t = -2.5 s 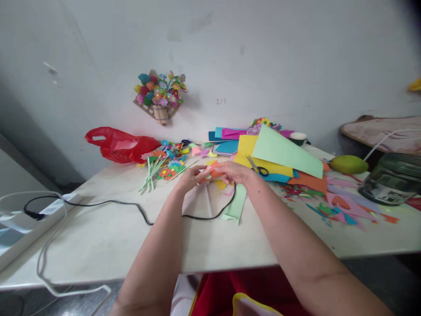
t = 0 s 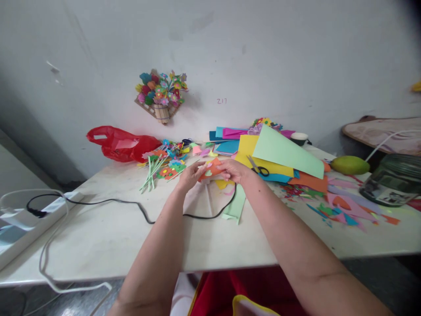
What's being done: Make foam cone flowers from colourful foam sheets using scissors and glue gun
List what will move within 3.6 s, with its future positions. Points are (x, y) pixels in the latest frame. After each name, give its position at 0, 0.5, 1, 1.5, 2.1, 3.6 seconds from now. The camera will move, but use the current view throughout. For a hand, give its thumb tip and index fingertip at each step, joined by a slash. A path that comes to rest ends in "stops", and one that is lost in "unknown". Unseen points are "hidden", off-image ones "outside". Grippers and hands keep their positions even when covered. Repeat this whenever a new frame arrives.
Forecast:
orange foam cone with small flowers: (211, 169) (211, 170) (212, 170) (211, 171) (208, 167) (198, 166)
left hand: (208, 166)/(207, 165) (211, 177)/(206, 165) (212, 178)/(207, 164) (210, 173)/(208, 166) (203, 164)/(205, 174) (186, 156)/(200, 170)
right hand: (214, 168)/(216, 166) (212, 171)/(215, 171) (213, 171)/(214, 171) (213, 172)/(217, 170) (215, 156)/(216, 161) (208, 159)/(208, 154)

